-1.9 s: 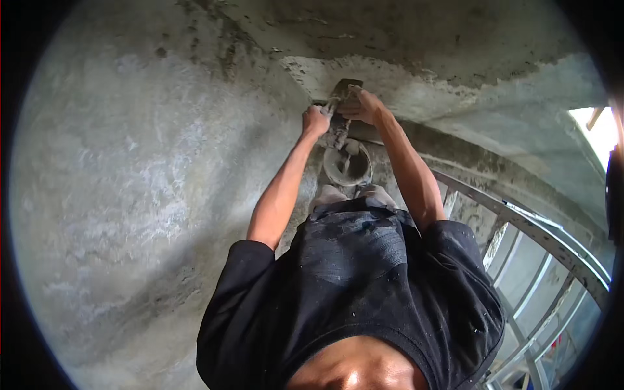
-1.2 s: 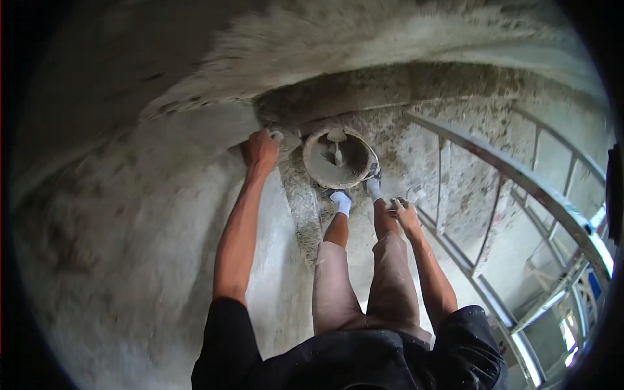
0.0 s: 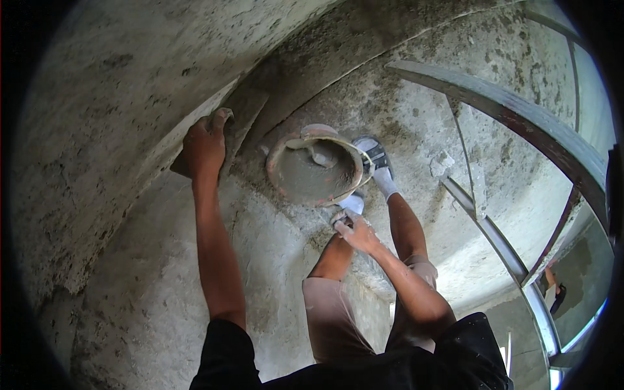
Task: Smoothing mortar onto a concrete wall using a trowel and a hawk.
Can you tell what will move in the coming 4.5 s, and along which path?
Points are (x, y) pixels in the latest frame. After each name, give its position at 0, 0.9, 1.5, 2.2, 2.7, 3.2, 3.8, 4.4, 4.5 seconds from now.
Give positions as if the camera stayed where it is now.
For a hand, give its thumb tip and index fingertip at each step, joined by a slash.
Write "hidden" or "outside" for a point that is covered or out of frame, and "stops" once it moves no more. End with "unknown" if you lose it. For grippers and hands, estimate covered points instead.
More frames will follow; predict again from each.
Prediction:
rectangular plastering float (hawk): (220, 135) (268, 232) (294, 237) (288, 243) (284, 254) (277, 204) (290, 212) (257, 234) (250, 245)
pointed trowel with wooden handle: (306, 147) (306, 147) (309, 133) (391, 2) (289, 75) (368, 102) (373, 95) (357, 94) (349, 103)
left hand: (228, 109)/(219, 122) (277, 254)/(271, 254) (303, 261)/(298, 262) (295, 269)/(290, 269) (296, 274)/(291, 275) (288, 243)/(285, 237) (301, 247)/(296, 244) (275, 265)/(275, 261) (269, 272)/(269, 269)
right hand: (337, 225)/(339, 221) (319, 167)/(325, 154) (328, 165)/(322, 158) (379, 36)/(394, 30) (326, 104)/(320, 91) (382, 140)/(388, 127) (374, 129)/(384, 120) (386, 122)/(381, 112) (374, 135)/(375, 123)

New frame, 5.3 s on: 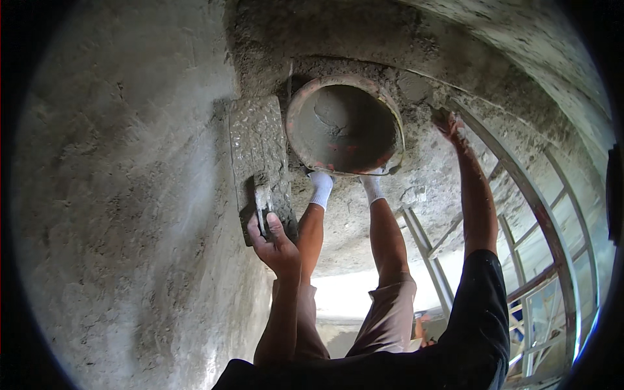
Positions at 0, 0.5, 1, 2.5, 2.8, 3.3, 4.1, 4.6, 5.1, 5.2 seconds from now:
rectangular plastering float (hawk): (261, 168) (270, 157) (253, 159) (272, 195) (275, 196) (276, 195) (277, 191) (276, 191) (273, 197) (279, 189)
pointed trowel with wooden handle: (419, 94) (366, 74) (343, 73) (356, 114) (350, 84) (342, 89) (337, 73) (325, 109) (341, 63) (366, 66)
left hand: (272, 217)/(266, 212) (279, 205)/(267, 205) (266, 201)/(257, 200) (297, 223)/(283, 225) (292, 227)/(285, 226) (290, 223)/(283, 222) (291, 218)/(284, 217) stops
right hand: (446, 118)/(439, 109) (404, 89)/(400, 80) (378, 78)/(372, 77) (390, 134)/(388, 125) (382, 119)/(367, 111) (385, 92)/(389, 88) (377, 99)/(379, 88) (379, 105)/(378, 101) (408, 81)/(395, 76) (410, 99)/(403, 87)

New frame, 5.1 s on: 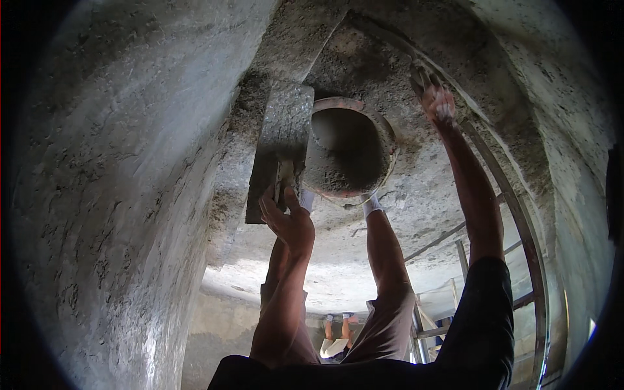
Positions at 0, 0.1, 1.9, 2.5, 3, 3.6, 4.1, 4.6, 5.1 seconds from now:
rectangular plastering float (hawk): (280, 153) (292, 146) (279, 147) (278, 153) (310, 147) (300, 149) (310, 143) (342, 139) (493, 148)
pointed trowel with wooden handle: (392, 44) (419, 58) (377, 46) (415, 115) (434, 108) (373, 52) (431, 98) (443, 95) (436, 126)
left hand: (298, 185)/(285, 183) (299, 185)/(286, 182) (288, 187)/(278, 185) (290, 188)/(276, 185) (311, 192)/(297, 186) (304, 189)/(290, 185) (305, 185)/(292, 180) (340, 187)/(325, 176) (467, 200)/(480, 174)
right hand: (450, 92)/(440, 81) (448, 109)/(446, 95) (419, 74)/(414, 66) (429, 159)/(442, 138) (428, 151)/(434, 143) (396, 81)/(397, 66) (431, 139)/(436, 126) (439, 142)/(449, 132) (485, 154)/(475, 144)

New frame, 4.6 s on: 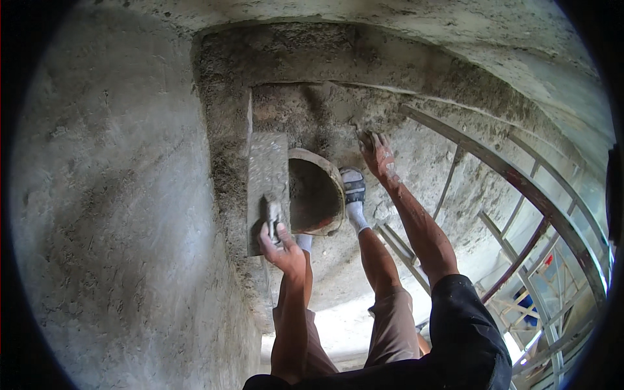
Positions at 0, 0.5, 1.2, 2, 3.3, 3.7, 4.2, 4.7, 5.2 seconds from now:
rectangular plastering float (hawk): (268, 193) (385, 123) (360, 75) (396, 94) (289, 43) (299, 104) (334, 194) (333, 147) (288, 105)
pointed trowel with wooden handle: (344, 109) (328, 143) (281, 201) (343, 118) (254, 171) (217, 202) (222, 204) (225, 194) (227, 194)
left hand: (282, 226)/(271, 223) (385, 180)/(375, 153) (356, 215)/(351, 209) (371, 142)/(358, 148) (295, 217)/(297, 222) (270, 232)/(271, 237) (269, 235)/(268, 241) (273, 228)/(273, 233) (271, 225)/(271, 230)
right hand: (366, 147)/(368, 133) (386, 132)/(377, 130) (356, 82)/(356, 74) (406, 83)/(415, 93) (279, 42)/(283, 32) (325, 120)/(321, 89) (355, 207)/(340, 204) (368, 162)/(365, 140) (309, 109)/(294, 101)

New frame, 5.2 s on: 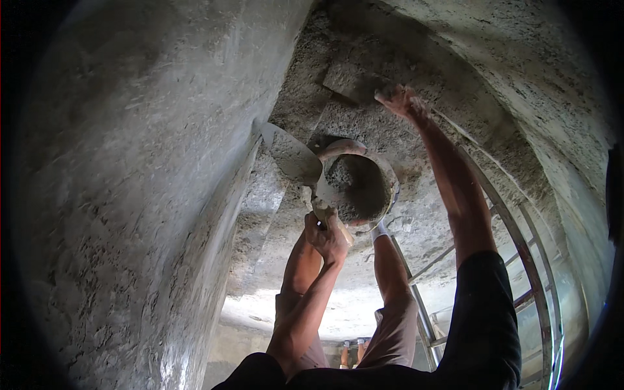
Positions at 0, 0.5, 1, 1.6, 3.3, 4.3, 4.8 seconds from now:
rectangular plastering float (hawk): (375, 93) (412, 70) (426, 89) (349, 42) (424, 50) (354, 76) (386, 44)
pointed trowel with wooden handle: (293, 158) (309, 154) (303, 153) (311, 153) (329, 159) (309, 159) (319, 156)
left hand: (331, 210)/(325, 213) (344, 210)/(334, 208) (336, 209)/(330, 211) (342, 209)/(339, 212) (357, 216)/(352, 213) (347, 213)/(342, 211) (351, 211)/(348, 213)
right hand: (394, 107)/(383, 92) (412, 55)/(418, 65) (425, 96)/(434, 102) (351, 37)/(359, 37) (418, 57)/(429, 50) (353, 61)/(362, 57) (384, 27)/(395, 42)

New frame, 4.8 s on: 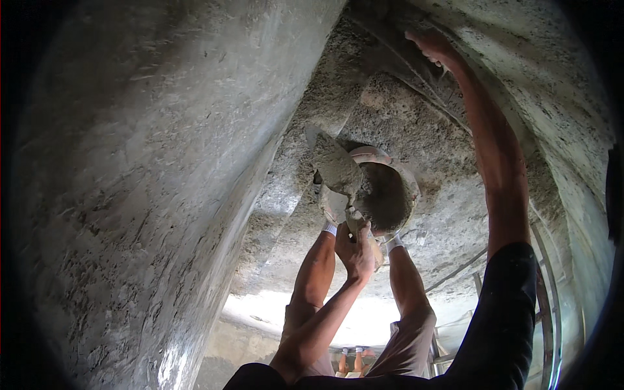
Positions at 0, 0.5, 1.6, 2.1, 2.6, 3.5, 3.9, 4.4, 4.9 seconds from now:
rectangular plastering float (hawk): (409, 54) (380, 75) (425, 86) (422, 65) (424, 58) (391, 53) (407, 59) (416, 167) (436, 194)
pointed trowel with wooden handle: (335, 164) (328, 164) (348, 159) (356, 159) (350, 160) (342, 160) (349, 165) (301, 177) (303, 176)
left hand: (365, 224)/(362, 225) (362, 223)/(357, 220) (363, 220)/(361, 222) (378, 220)/(373, 216) (373, 217)/(369, 220) (366, 220)/(361, 222) (369, 222)/(366, 223) (343, 228)/(346, 227) (335, 231)/(335, 225)
right hand: (409, 36)/(418, 51) (383, 61)/(396, 61) (420, 74)/(424, 79) (425, 50)/(427, 52) (435, 47)/(435, 53) (397, 47)/(397, 28) (433, 45)/(414, 38) (432, 193)/(443, 176) (418, 206)/(426, 196)

